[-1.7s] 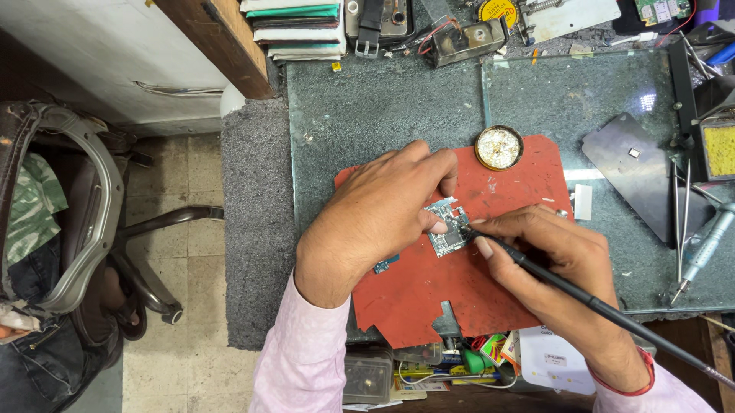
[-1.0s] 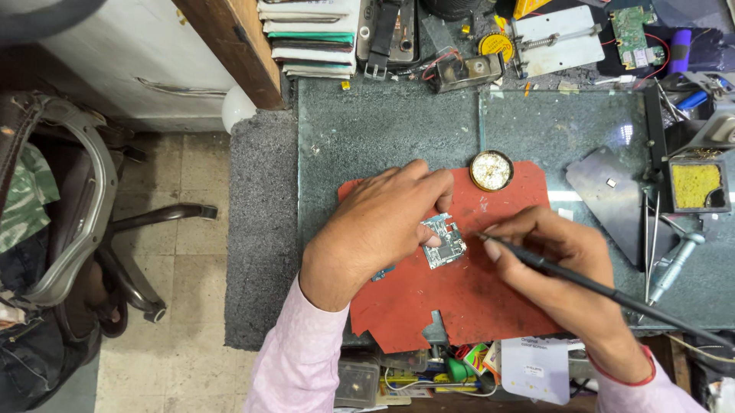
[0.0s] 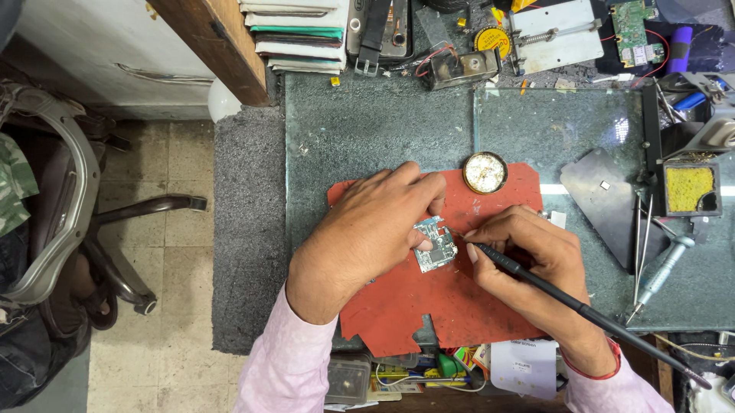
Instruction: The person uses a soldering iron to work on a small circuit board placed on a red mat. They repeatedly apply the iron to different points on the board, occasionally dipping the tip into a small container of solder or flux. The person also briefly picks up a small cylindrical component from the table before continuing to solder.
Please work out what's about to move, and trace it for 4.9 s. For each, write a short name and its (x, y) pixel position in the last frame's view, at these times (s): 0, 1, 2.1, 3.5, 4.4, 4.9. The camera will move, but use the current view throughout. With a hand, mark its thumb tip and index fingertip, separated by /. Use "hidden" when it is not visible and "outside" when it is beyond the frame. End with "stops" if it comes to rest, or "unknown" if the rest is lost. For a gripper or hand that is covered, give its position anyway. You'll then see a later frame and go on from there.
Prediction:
small blue circuit board: (425, 251) (426, 252) (437, 291) stops
left hand: (424, 244)/(428, 207) (428, 258)/(443, 215) (458, 284)/(407, 266) (452, 297)/(431, 254) stops
right hand: (472, 252)/(480, 243) (518, 213)/(515, 195) (539, 194)/(525, 186) (478, 269)/(479, 254) stops

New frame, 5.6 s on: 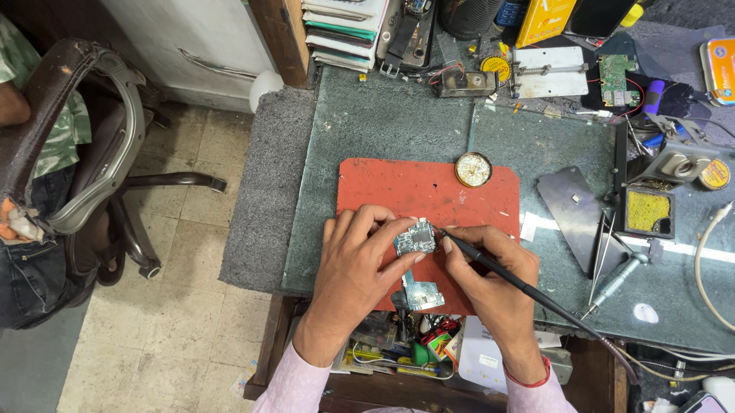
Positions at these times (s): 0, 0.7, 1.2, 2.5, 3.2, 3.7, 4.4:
left hand: (422, 261)/(413, 222) (423, 260)/(414, 221) (437, 278)/(424, 234) outside (422, 331)/(389, 248) (430, 331)/(407, 267) unknown
right hand: (449, 244)/(450, 233) (448, 242)/(450, 231) (452, 241)/(453, 231) (451, 246)/(454, 236) (477, 247)/(471, 236) (460, 280)/(466, 270) (455, 275)/(460, 273)

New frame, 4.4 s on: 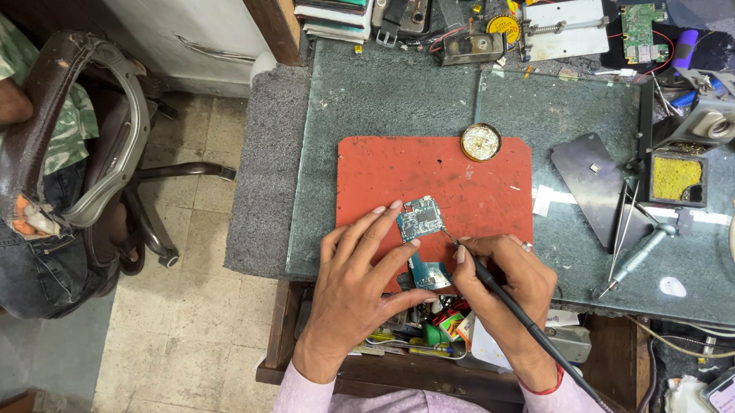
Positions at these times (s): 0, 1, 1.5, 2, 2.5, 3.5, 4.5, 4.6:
small round open flux tin: (480, 142) (480, 142) (480, 142) (480, 142) (480, 142) (482, 170) (481, 177) (481, 177)
right hand: (460, 250)/(466, 247) (501, 228)/(505, 231) (492, 245)/(500, 235) (487, 254)/(493, 243) (494, 266)/(495, 258) (524, 205)/(518, 201) (496, 214)/(495, 196) (500, 210)/(501, 193)

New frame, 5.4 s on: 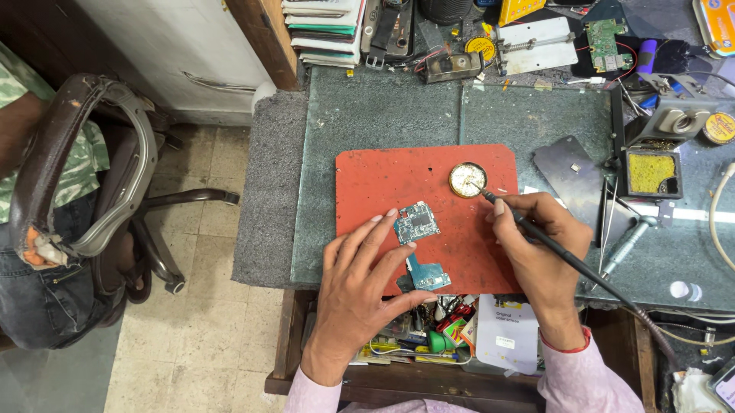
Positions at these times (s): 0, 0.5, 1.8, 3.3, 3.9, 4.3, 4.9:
right hand: (500, 204)/(504, 201) (489, 210)/(498, 207) (489, 210)/(499, 208) (464, 238)/(471, 233) stops

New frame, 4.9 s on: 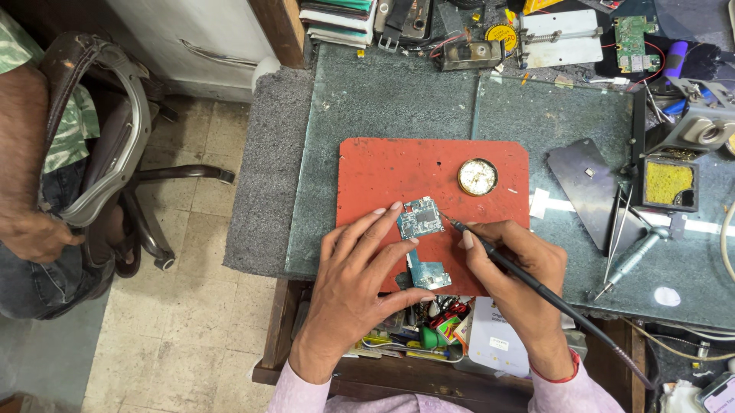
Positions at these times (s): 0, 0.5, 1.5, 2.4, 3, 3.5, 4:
right hand: (470, 239)/(474, 232) (470, 240)/(473, 235) (468, 240)/(470, 235) (506, 209)/(505, 204) (491, 214)/(499, 212) (483, 236)/(487, 225) (475, 244)/(479, 233)

